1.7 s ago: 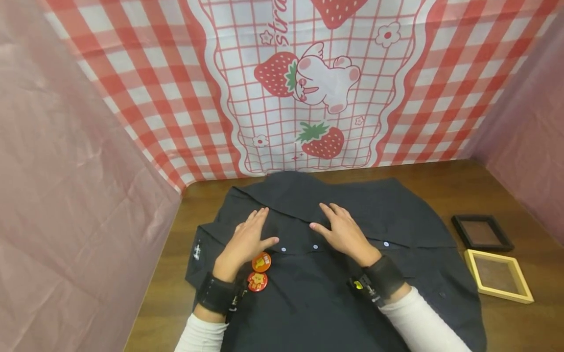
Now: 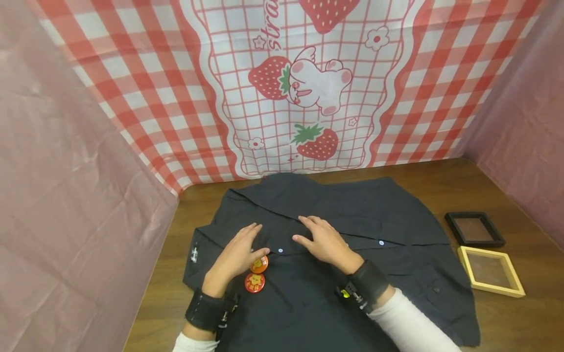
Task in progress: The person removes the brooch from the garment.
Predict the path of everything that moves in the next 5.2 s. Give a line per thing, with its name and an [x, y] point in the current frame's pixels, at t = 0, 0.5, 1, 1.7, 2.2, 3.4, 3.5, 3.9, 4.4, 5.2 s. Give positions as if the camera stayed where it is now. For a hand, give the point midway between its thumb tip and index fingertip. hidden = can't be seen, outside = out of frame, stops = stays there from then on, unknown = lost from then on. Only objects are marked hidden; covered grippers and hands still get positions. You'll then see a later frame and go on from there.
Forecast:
left hand: [271, 237] [270, 241] [269, 243] [268, 246] [268, 250] [267, 258] [268, 258] [269, 259] [268, 260] [268, 264]
right hand: [301, 226] [300, 228] [296, 232] [292, 234] [289, 236] [280, 244] unknown

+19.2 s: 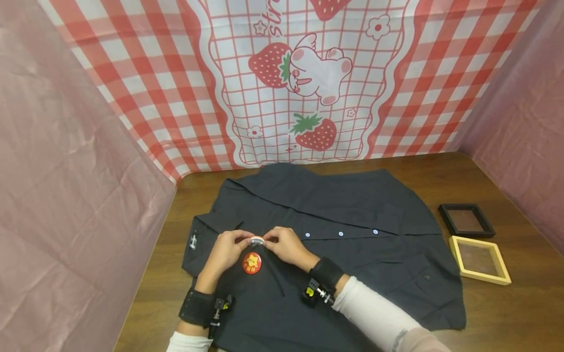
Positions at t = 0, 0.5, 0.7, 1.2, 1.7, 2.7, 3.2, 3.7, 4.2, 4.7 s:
orange round pin badge: [256, 241] [258, 240] [259, 240] [264, 237] [266, 233] stops
left hand: [259, 238] [260, 238] [261, 237] [264, 234] [266, 230] stops
right hand: [268, 241] [270, 240] [272, 238] [275, 233] [276, 230] stops

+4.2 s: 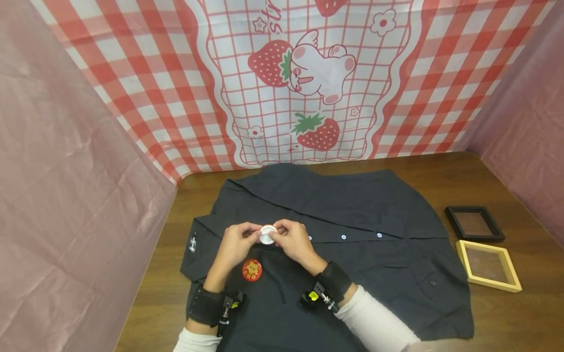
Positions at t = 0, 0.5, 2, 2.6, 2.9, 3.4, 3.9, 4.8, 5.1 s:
right hand: [276, 231] [276, 230] [279, 233] [276, 235] [276, 237] [275, 238] [276, 239] [277, 244] [276, 244]

